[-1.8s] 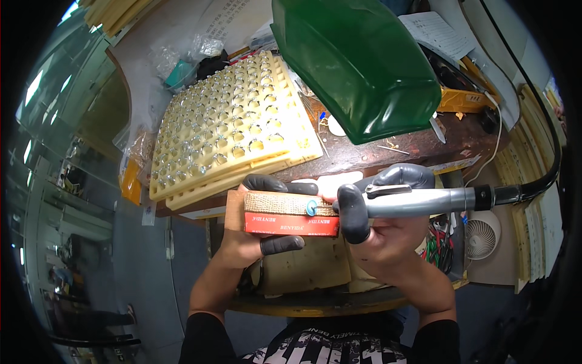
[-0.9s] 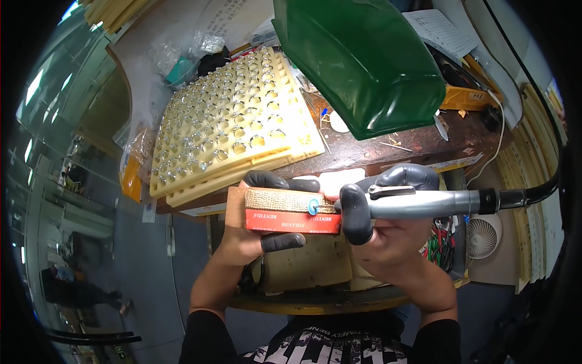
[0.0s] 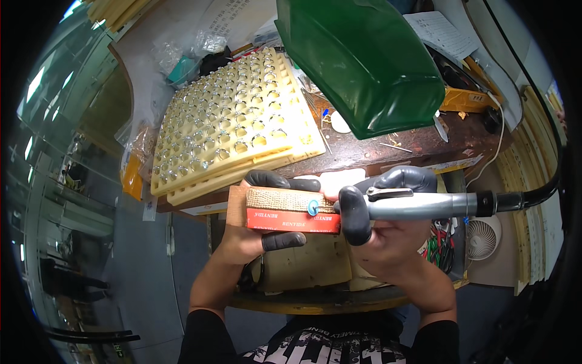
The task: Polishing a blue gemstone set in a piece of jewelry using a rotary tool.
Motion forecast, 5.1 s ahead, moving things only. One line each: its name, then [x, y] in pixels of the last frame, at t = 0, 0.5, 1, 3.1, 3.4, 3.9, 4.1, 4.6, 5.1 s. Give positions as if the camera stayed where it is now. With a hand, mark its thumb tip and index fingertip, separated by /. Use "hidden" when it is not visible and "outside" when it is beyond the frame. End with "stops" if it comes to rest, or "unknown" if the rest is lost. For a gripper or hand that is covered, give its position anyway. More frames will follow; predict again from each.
wooden block with gold jewelry and red tape: [288, 209] [288, 209] [288, 209] [289, 209] [285, 225] [285, 245] stops
silver rotary tool with blue polishing wheel: [425, 206] [425, 205] [426, 206] [452, 192] [447, 196] [423, 220] [417, 225] [409, 227] [409, 228]
right hand: [339, 208]/[350, 207] [340, 207]/[350, 207] [340, 208]/[351, 206] [433, 188]/[434, 174] [412, 194]/[436, 172] [342, 228]/[367, 208] [338, 229]/[362, 213] [330, 235]/[336, 231] [329, 241]/[332, 219]

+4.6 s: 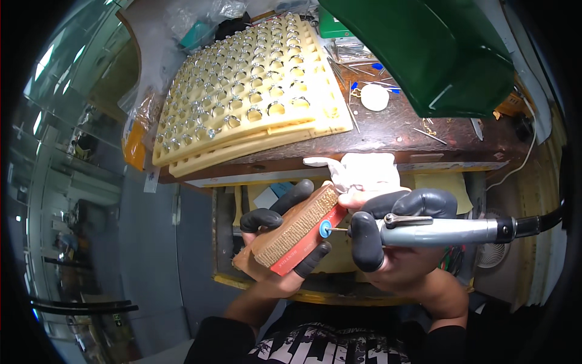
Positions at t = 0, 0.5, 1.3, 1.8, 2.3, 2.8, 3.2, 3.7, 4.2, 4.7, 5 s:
right hand: [349, 227]/[356, 224] [346, 234]/[353, 209] [345, 241]/[353, 208] [345, 239]/[354, 208] [343, 238]/[352, 211] [349, 227]/[374, 209] [353, 222]/[382, 207] [352, 222]/[378, 205] [349, 224]/[384, 207] [349, 225]/[387, 210] [349, 227]/[381, 209]

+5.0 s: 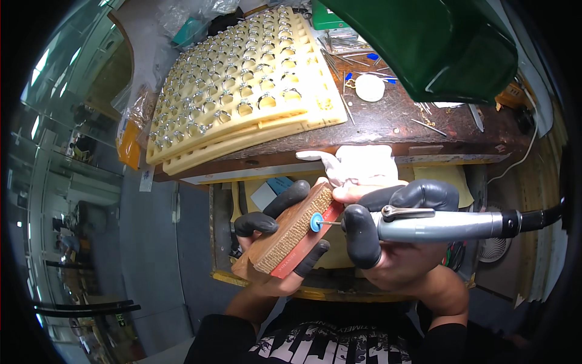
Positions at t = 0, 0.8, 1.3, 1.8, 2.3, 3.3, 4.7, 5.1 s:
silver rotary tool with blue polishing wheel: [437, 226] [439, 219] [434, 194] [427, 196] [427, 197] [426, 199] [430, 202] [430, 202]
left hand: [318, 255]/[274, 223] [320, 252]/[288, 208] [320, 247]/[279, 215] [316, 245]/[269, 209] [316, 248]/[263, 202] [313, 246]/[260, 195] [318, 250]/[270, 208] [315, 248]/[268, 201]
right hand: [346, 222]/[380, 204] [350, 227]/[359, 203] [346, 199]/[355, 190] [338, 199]/[353, 195] [337, 202]/[363, 180] [336, 200]/[349, 200] [337, 203]/[367, 181] [338, 206]/[357, 193]

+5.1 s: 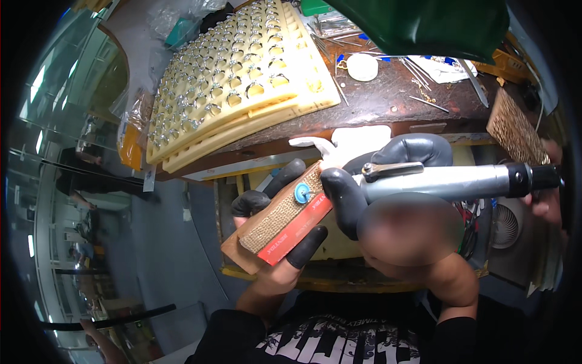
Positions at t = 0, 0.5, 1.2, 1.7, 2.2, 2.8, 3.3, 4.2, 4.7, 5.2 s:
left hand: [315, 238]/[264, 190] [320, 234]/[268, 199] [325, 239]/[272, 204] [320, 235]/[268, 201] [321, 237]/[268, 201] [322, 242]/[273, 212] [319, 231]/[278, 201] [323, 237]/[278, 208] [326, 237]/[280, 210] [325, 242]/[271, 214]
right hand: [335, 191]/[354, 176] [335, 189]/[338, 176] [338, 194]/[340, 172] [344, 187]/[348, 181] [347, 190]/[341, 180] [349, 184]/[347, 179] [347, 181]/[340, 175] [347, 187]/[343, 177] [347, 184]/[344, 174] [347, 190]/[345, 178]

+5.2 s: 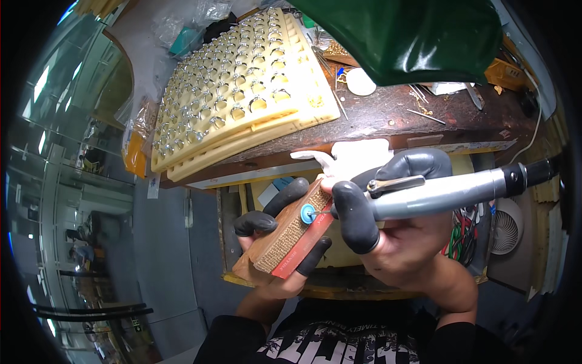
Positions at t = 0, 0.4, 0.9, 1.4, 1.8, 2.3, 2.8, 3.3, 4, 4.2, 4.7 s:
right hand: [344, 202]/[343, 191] [342, 198]/[344, 191] [343, 207]/[338, 190] [345, 198]/[340, 191] [345, 194]/[340, 191] [345, 194]/[340, 187] [345, 198]/[344, 190] [344, 196]/[348, 185] [343, 199]/[351, 193] [348, 196]/[355, 188] [342, 198]/[364, 175]

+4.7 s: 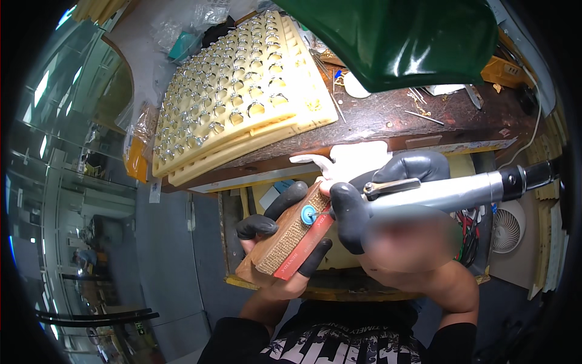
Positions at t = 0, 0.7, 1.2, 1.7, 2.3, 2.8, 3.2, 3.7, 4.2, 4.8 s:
silver rotary tool with blue polishing wheel: [430, 194] [432, 194] [432, 194] [431, 193] [451, 190] [444, 184] [431, 190] [426, 193] [433, 191] [433, 191]
left hand: [324, 250]/[273, 225] [323, 248]/[274, 224] [325, 250]/[274, 224] [325, 250]/[275, 226] [313, 241]/[269, 208] [315, 247]/[269, 213] [314, 251]/[262, 216] [316, 247]/[265, 212] [317, 246]/[268, 212] [323, 249]/[273, 214]
right hand: [341, 202]/[363, 179] [345, 201]/[342, 192] [342, 201]/[344, 194] [345, 201]/[341, 189] [377, 198]/[395, 171] [366, 210]/[381, 171] [339, 208]/[353, 177] [339, 205]/[338, 192] [330, 215]/[351, 202] [335, 205]/[351, 201]

